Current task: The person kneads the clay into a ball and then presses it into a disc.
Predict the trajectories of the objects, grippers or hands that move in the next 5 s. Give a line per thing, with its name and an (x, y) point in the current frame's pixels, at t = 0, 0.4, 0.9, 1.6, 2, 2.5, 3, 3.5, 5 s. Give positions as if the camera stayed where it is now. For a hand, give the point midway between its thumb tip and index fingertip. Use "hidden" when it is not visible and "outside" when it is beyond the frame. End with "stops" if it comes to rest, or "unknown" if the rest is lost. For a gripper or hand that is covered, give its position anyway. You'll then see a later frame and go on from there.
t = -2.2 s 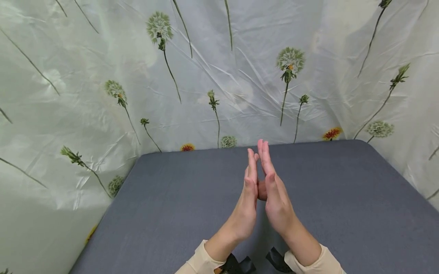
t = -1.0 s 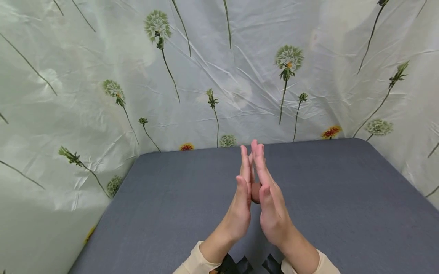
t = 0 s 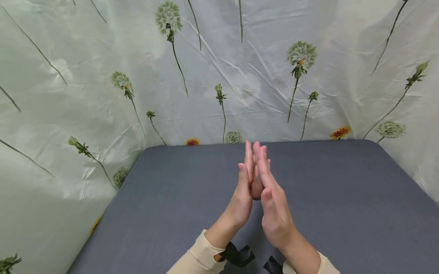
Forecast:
brown clay ball: (257, 190) (254, 188) (248, 190) (245, 187) (245, 191) (258, 188) (237, 190) (261, 188) (231, 188)
left hand: (242, 150) (237, 150) (232, 146) (226, 145) (231, 145) (239, 152) (218, 140) (242, 151) (209, 138)
right hand: (262, 166) (260, 163) (251, 172) (252, 167) (247, 172) (264, 160) (241, 178) (265, 160) (237, 179)

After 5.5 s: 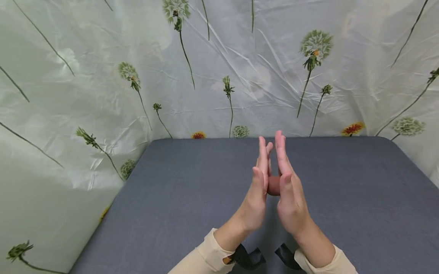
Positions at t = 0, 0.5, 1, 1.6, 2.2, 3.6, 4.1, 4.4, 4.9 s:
brown clay ball: (274, 186) (244, 184) (272, 184) (248, 183) (275, 183) (248, 183) (276, 183) (249, 181) (278, 182)
left hand: (256, 150) (224, 135) (255, 148) (228, 136) (258, 150) (230, 137) (258, 151) (230, 138) (262, 154)
right hand: (281, 154) (252, 170) (282, 153) (254, 168) (282, 150) (254, 168) (282, 151) (256, 165) (285, 148)

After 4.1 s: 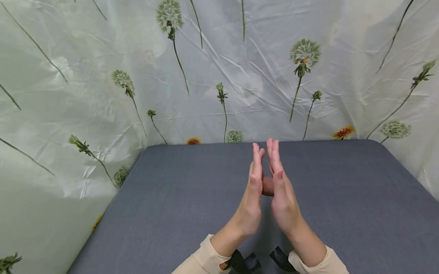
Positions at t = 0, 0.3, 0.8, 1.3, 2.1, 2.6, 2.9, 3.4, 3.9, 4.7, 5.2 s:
brown clay ball: (268, 186) (241, 186) (270, 185) (239, 183) (258, 185) (242, 187) (262, 187) (243, 184) (262, 184) (249, 184) (252, 183)
left hand: (249, 155) (222, 143) (254, 158) (220, 139) (238, 152) (224, 144) (245, 154) (224, 142) (246, 152) (233, 146) (234, 148)
right hand: (273, 155) (248, 169) (276, 152) (247, 170) (264, 160) (245, 174) (266, 160) (250, 167) (268, 156) (254, 167) (258, 161)

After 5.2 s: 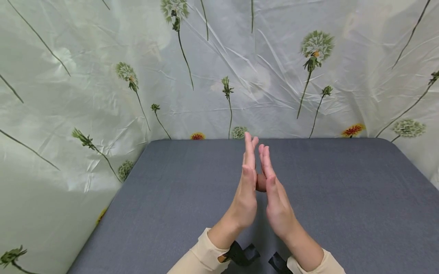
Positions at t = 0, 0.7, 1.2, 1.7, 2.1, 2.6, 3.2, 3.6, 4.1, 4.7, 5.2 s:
brown clay ball: (261, 183) (265, 184) (253, 182) (262, 185) (256, 184) (250, 185) (265, 184) (247, 186) (272, 187) (247, 186) (270, 188)
left hand: (243, 146) (248, 149) (232, 142) (244, 148) (237, 144) (231, 141) (246, 149) (230, 140) (258, 154) (229, 139) (257, 153)
right hand: (267, 160) (271, 162) (261, 166) (266, 165) (264, 163) (254, 174) (270, 161) (253, 172) (276, 158) (252, 172) (276, 158)

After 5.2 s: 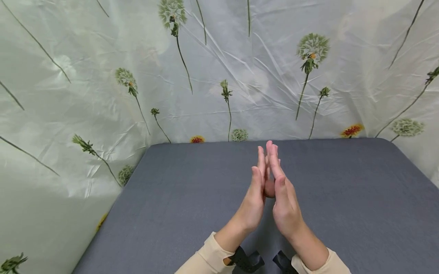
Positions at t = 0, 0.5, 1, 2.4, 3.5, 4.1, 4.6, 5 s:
brown clay ball: (270, 189) (252, 187) (263, 187) (273, 186) (258, 185) (267, 189) (263, 188) (260, 191)
left hand: (256, 155) (235, 145) (250, 151) (257, 154) (235, 146) (251, 153) (246, 150) (246, 149)
right hand: (275, 159) (260, 167) (269, 163) (277, 156) (266, 162) (271, 161) (267, 162) (263, 167)

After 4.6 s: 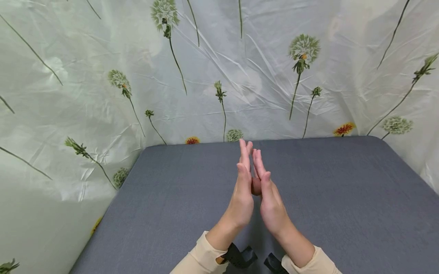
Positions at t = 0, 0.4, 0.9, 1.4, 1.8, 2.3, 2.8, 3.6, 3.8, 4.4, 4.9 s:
brown clay ball: (256, 186) (253, 190) (268, 186) (254, 190) (270, 186) (247, 188) (270, 188) (263, 188) (272, 188) (250, 191) (268, 189)
left hand: (238, 149) (239, 148) (250, 156) (238, 148) (252, 156) (230, 144) (254, 158) (250, 155) (256, 161) (234, 146) (252, 156)
right hand: (260, 161) (256, 166) (272, 153) (255, 165) (273, 152) (250, 169) (273, 152) (268, 157) (273, 152) (252, 169) (270, 155)

